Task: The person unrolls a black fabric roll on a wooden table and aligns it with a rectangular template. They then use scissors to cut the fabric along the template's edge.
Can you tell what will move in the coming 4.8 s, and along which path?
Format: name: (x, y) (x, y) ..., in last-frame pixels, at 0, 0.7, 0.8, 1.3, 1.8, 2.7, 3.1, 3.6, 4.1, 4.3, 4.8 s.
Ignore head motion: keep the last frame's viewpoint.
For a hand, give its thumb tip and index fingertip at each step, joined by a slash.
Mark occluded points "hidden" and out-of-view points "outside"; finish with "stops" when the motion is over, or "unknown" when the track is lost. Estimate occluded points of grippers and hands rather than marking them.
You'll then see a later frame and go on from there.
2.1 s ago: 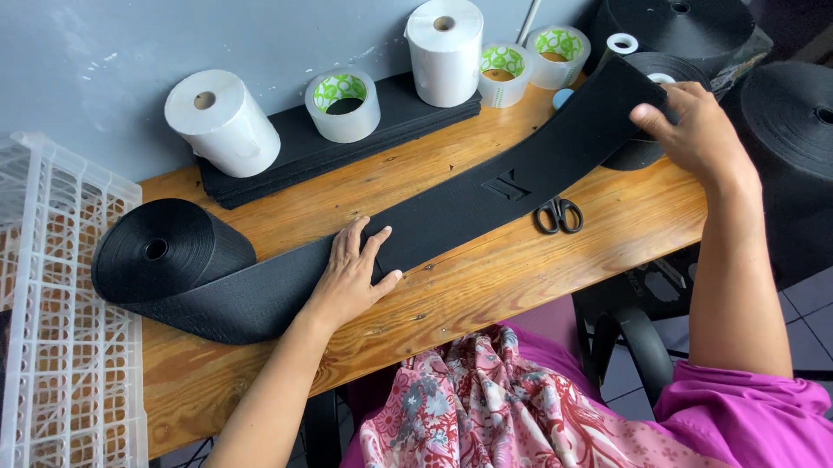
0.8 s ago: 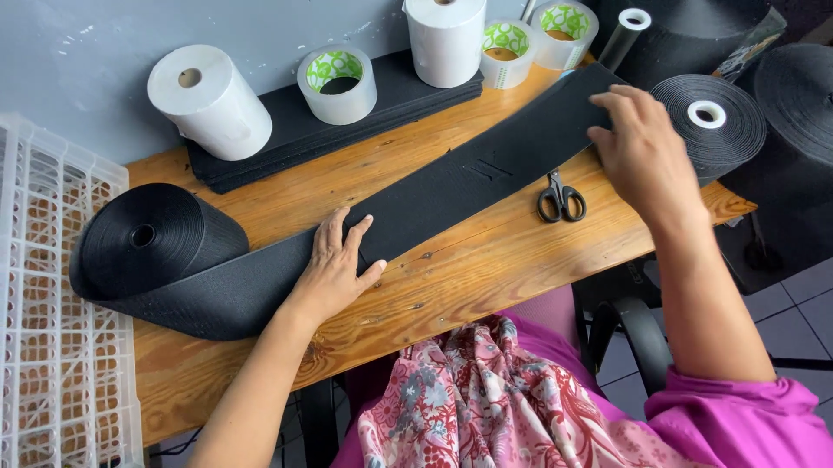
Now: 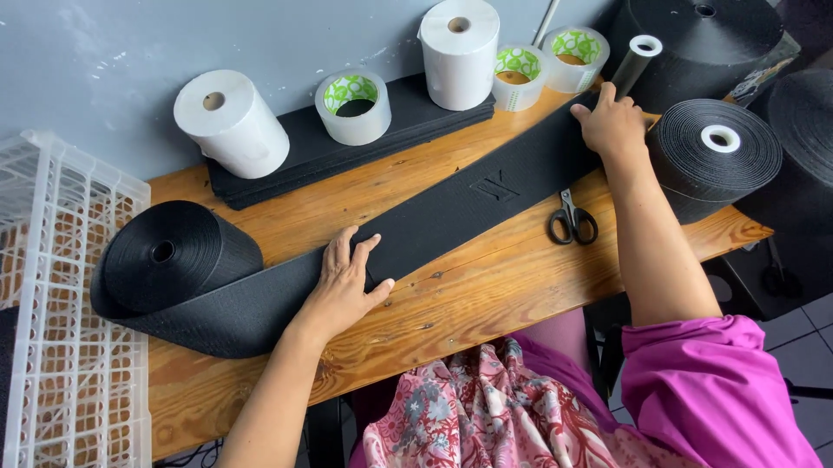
left hand: (388, 283)/(377, 239) (383, 284)/(369, 241) (380, 286)/(370, 242) (379, 285)/(368, 242) (387, 285)/(370, 242) (390, 287)/(372, 244) (388, 287)/(371, 245) (389, 291)/(354, 225) (388, 287)/(356, 226) (386, 286)/(357, 226) (371, 290)/(365, 235)
right hand: (574, 104)/(606, 92) (603, 96)/(604, 97) (602, 97)/(605, 96) (598, 92)/(603, 100) (599, 90)/(607, 103) (598, 90)/(605, 100) (605, 91)/(606, 97) (606, 89)/(608, 95) (607, 89)/(609, 97) (606, 89)/(610, 96) (594, 97)/(594, 106)

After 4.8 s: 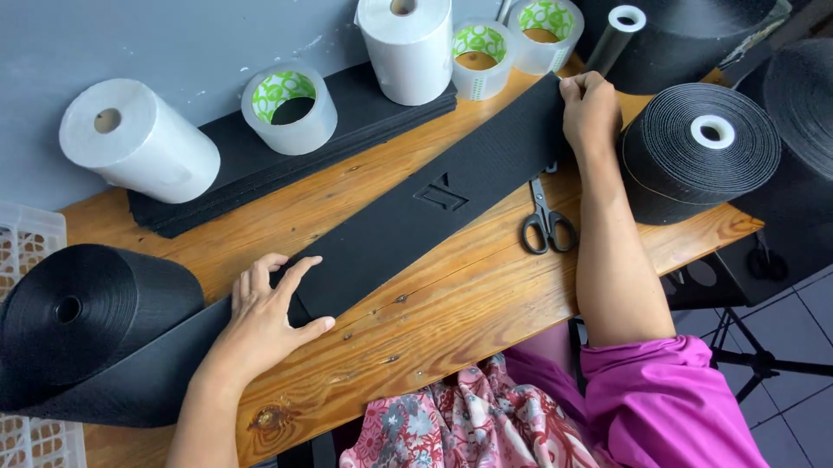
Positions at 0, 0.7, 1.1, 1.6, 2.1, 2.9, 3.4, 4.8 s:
black rectangular template with logo cutout: (437, 196) (426, 206) (424, 208) (424, 207) (425, 206) (426, 205) stops
left hand: (327, 322)/(315, 260) (302, 327)/(298, 265) (302, 327)/(297, 266) (304, 328)/(295, 268) (307, 327)/(297, 268) stops
right hand: (566, 80)/(566, 90) (556, 101)/(558, 104) (564, 103)/(561, 104) (561, 112)/(560, 108) (561, 112)/(557, 108) (563, 108)/(564, 113) (567, 108)/(566, 113) (572, 112)/(572, 115)

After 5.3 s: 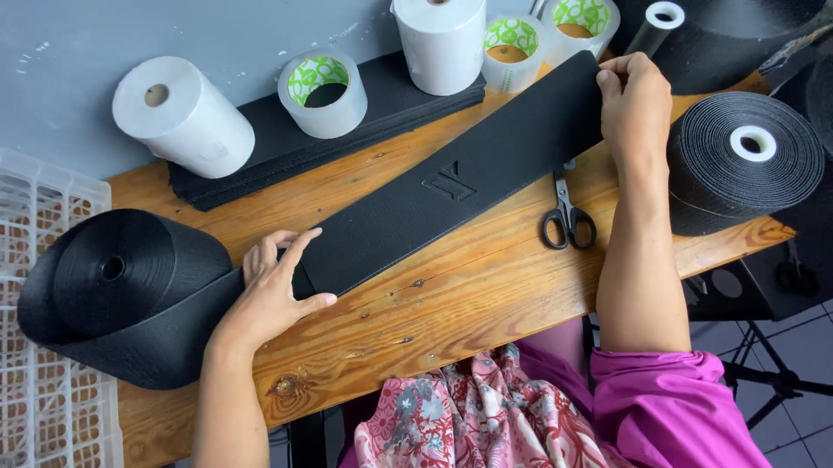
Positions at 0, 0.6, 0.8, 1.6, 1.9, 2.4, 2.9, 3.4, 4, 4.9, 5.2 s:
black rectangular template with logo cutout: (450, 183) (426, 183) (449, 151) (425, 167) (426, 168) (425, 168) (426, 168) (427, 169) (428, 171) (458, 174) (458, 179)
black fabric roll with unrolled strip: (134, 282) (104, 295) (116, 281) (128, 270) (132, 269) (134, 268) (136, 266) (137, 266) (137, 266) (129, 276) (128, 277)
left hand: (332, 300)/(318, 231) (459, 100)/(426, 5) (505, 52)/(500, 23) (468, 71)/(456, 65) (468, 74)/(454, 69) (470, 75)/(455, 73) (467, 74)/(452, 74) (478, 80)/(460, 76) (488, 86)/(470, 82) (395, 225)/(382, 171) (361, 301)/(317, 232)
right hand: (606, 73)/(602, 74) (559, 17)/(556, 11) (508, 40)/(509, 34) (497, 88)/(504, 92) (496, 95)/(507, 94) (498, 97)/(510, 96) (498, 96)/(513, 93) (501, 96)/(511, 85) (493, 87)/(500, 83) (583, 39)/(593, 44) (593, 48)/(596, 55)

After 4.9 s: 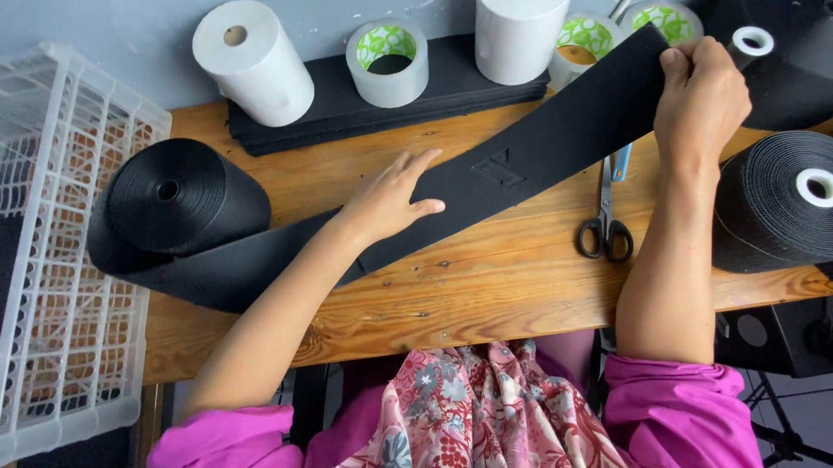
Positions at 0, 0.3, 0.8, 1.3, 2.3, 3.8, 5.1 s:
left hand: (441, 206)/(438, 151) (392, 273)/(364, 199) (373, 277)/(341, 212) (378, 275)/(343, 214) (380, 273)/(349, 216) (380, 266)/(350, 211) (387, 265)/(358, 213)
right hand: (671, 52)/(680, 60) (677, 64)/(677, 73) (675, 87)/(675, 91) (675, 87)/(678, 92) (680, 87)/(682, 94) stops

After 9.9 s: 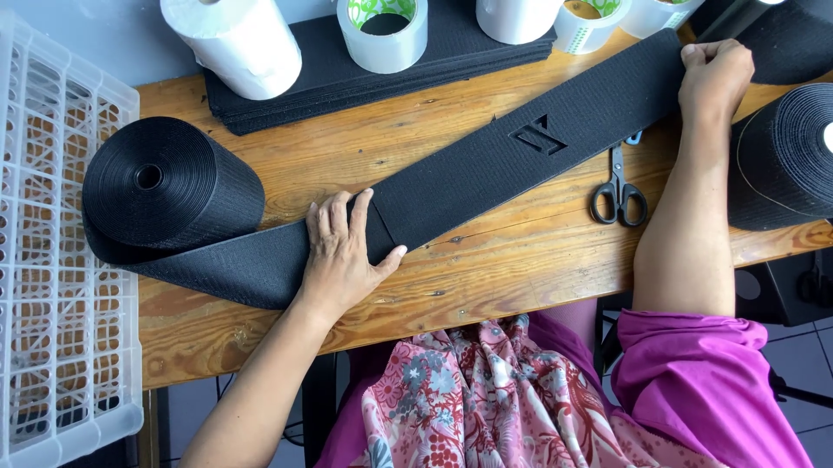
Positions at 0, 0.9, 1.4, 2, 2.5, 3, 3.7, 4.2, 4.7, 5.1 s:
black fabric roll with unrolled strip: (168, 194) (174, 195) (178, 193) (180, 188) (184, 186) (175, 190) (182, 185) (178, 185) (171, 190) (172, 192)
left hand: (404, 246)/(366, 193) (403, 245)/(371, 195) (405, 245)/(372, 194) (406, 248)/(369, 197) (408, 248)/(367, 196) (411, 251)/(373, 196) (362, 193)/(364, 192) (365, 185)/(370, 198) (363, 190)/(360, 216) (371, 193)/(363, 213)
right hand: (690, 46)/(690, 55) outside outside (693, 37)/(698, 44) (704, 27)/(709, 38) (452, 211)/(441, 172) (416, 249)/(405, 212) stops

